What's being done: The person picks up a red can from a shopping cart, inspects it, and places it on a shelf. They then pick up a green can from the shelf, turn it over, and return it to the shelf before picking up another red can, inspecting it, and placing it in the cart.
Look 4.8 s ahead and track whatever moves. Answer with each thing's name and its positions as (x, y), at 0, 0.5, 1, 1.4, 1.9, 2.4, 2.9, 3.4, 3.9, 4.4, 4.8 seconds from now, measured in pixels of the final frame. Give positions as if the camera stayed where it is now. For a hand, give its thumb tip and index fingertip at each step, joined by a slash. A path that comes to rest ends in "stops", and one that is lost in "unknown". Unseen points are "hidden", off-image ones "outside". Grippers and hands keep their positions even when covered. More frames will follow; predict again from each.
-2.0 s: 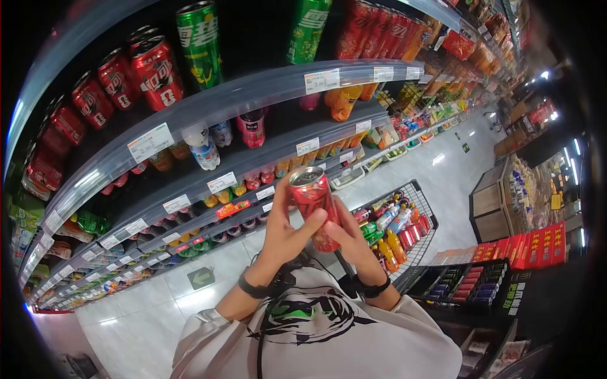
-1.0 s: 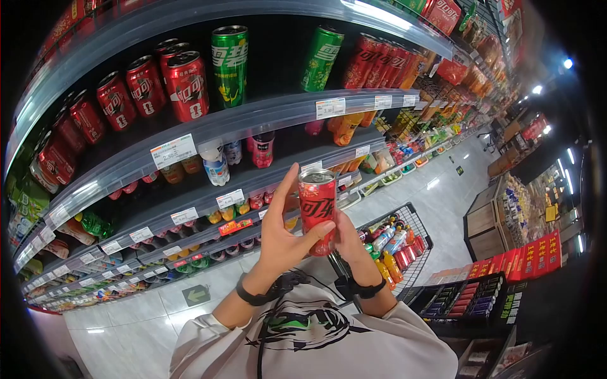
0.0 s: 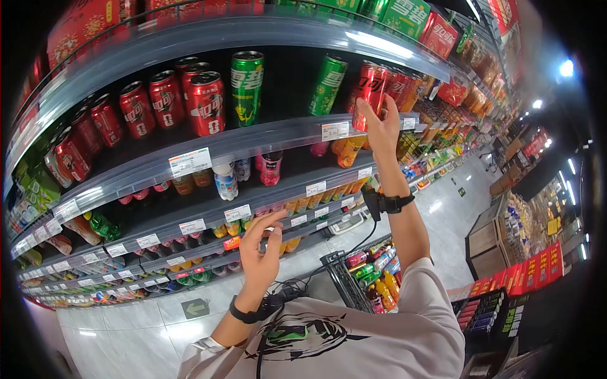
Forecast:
slim red cola can: (370, 95) (355, 85) (353, 84) (352, 86) stops
green Sprite can: hidden hidden hidden hidden hidden hidden hidden (398, 257) (377, 272) (373, 276) (377, 265)
left hand: (280, 228)/(283, 214) (255, 235)/(258, 232) (250, 236)/(253, 234) (247, 235)/(250, 234) (242, 236)/(245, 236) (249, 236)/(252, 234) (270, 231)/(273, 229) (348, 253)/(349, 247) (350, 273)/(352, 267) (346, 281)/(339, 282) (338, 274)/(331, 277)
right hand: (361, 102)/(380, 96) (343, 92)/(371, 79) (340, 94)/(367, 81) (340, 95)/(368, 83) (366, 82)/(378, 65) (373, 76)/(379, 66) (408, 152)/(416, 139) (432, 259)/(434, 256) (382, 267)/(379, 270) (359, 283)/(359, 285) (363, 274)/(364, 273)

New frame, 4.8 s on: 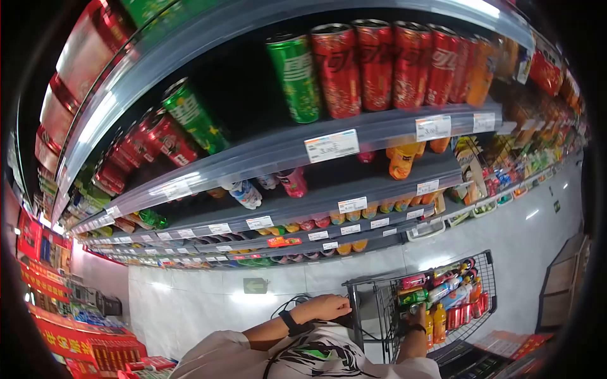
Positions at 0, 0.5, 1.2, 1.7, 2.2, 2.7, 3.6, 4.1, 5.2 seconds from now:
green Sprite can: (423, 302) (423, 291) (238, 286) (212, 285) (200, 283) (197, 282) (195, 287) (196, 291) (200, 296)
left hand: (350, 310)/(345, 309) (333, 298)/(336, 294) (220, 264)/(238, 251) (204, 265)/(227, 267) (188, 265)/(211, 269) (191, 264)/(214, 268) (189, 268)/(212, 273) (190, 271)/(213, 278) (189, 295)/(185, 262)
right hand: (412, 302)/(416, 299) (428, 301)/(427, 299) (252, 315)/(253, 296) (214, 306)/(216, 305) (200, 298)/(205, 298) (195, 299)/(201, 297) (195, 304)/(200, 303) (197, 309)/(204, 307) (212, 300)/(218, 283)

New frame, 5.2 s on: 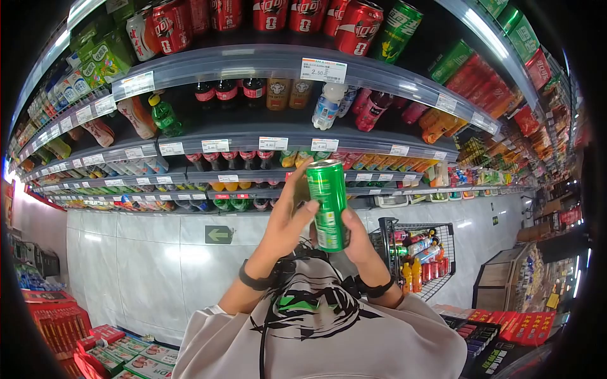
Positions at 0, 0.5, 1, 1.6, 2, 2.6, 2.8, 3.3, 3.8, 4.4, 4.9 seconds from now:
green Sprite can: (329, 206) (333, 210) (331, 202) (439, 56) (426, 45) stops
left hand: (321, 205)/(306, 160) (337, 223)/(308, 164) (342, 213)/(316, 161) (286, 201)/(289, 186) (265, 200)/(271, 190) (285, 202)/(291, 193) (295, 202)/(302, 196) (343, 197)/(346, 197) (416, 218)/(414, 221) (398, 219)/(393, 221) (394, 221)/(391, 220)
right hand: (341, 210)/(325, 195) (356, 199)/(326, 202) (322, 232)/(332, 181) (436, 51)/(437, 44) (419, 40)/(429, 37) (419, 46)/(437, 46) (414, 58)/(438, 49) (447, 200)/(452, 201) (411, 253)/(406, 256) (378, 245)/(387, 246) (381, 247)/(389, 245)

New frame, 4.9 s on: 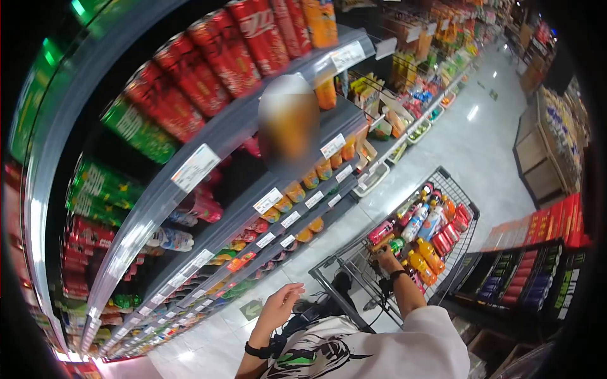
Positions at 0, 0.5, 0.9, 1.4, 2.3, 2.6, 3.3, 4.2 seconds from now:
green Sprite can: (395, 247) (397, 251) (347, 297) outside outside outside outside outside
left hand: (296, 292)/(301, 285) (267, 317)/(274, 308) (245, 351)/(241, 335) outside/(217, 371) outside outside outside outside
right hand: (370, 256)/(381, 245) (395, 252)/(398, 240) (353, 305)/(356, 289) outside outside outside outside outside

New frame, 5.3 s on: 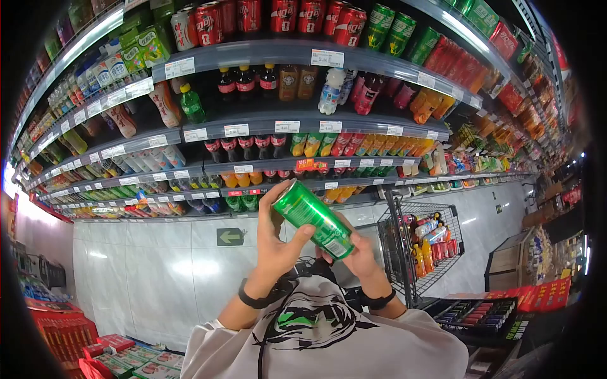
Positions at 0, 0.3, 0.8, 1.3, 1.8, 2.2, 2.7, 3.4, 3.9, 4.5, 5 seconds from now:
green Sprite can: (314, 220) (325, 217) (358, 183) (428, 127) (428, 45) (417, 41) stops
left hand: (316, 229)/(285, 183) (325, 218)/(304, 173) (371, 188)/(358, 145) (379, 145)/(380, 139) (351, 127)/(355, 124) (332, 121)/(337, 122) (319, 119)/(323, 122) (356, 162)/(366, 165) (458, 232)/(486, 254) (463, 246)/(476, 268) (420, 198)/(424, 202)
right hand: (348, 237)/(323, 210) (351, 219)/(319, 229) (363, 198)/(351, 184) (427, 135)/(430, 120) (421, 47)/(427, 43) (408, 39)/(423, 36) (406, 43)/(420, 38) (422, 142)/(428, 136) (453, 237)/(455, 233) (452, 245)/(453, 242) (441, 241)/(440, 241)

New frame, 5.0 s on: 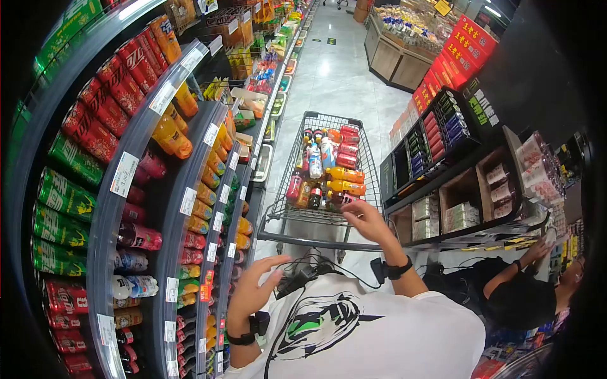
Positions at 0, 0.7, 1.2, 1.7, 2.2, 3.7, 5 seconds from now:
red cola can: (347, 161) (347, 161) (345, 157) (347, 157) (346, 178) (304, 312) (228, 356)
left hand: (282, 274)/(288, 260) (296, 234)/(298, 229) (307, 224)/(309, 225) (306, 223)/(306, 225) (298, 259)/(297, 252) (283, 326)/(294, 302) (209, 370)/(223, 349)
right hand: (345, 216)/(344, 210) (343, 154)/(348, 153) (345, 164)/(354, 151) (347, 162)/(355, 153) (357, 176)/(353, 179) (304, 321)/(284, 311) (220, 359)/(209, 352)

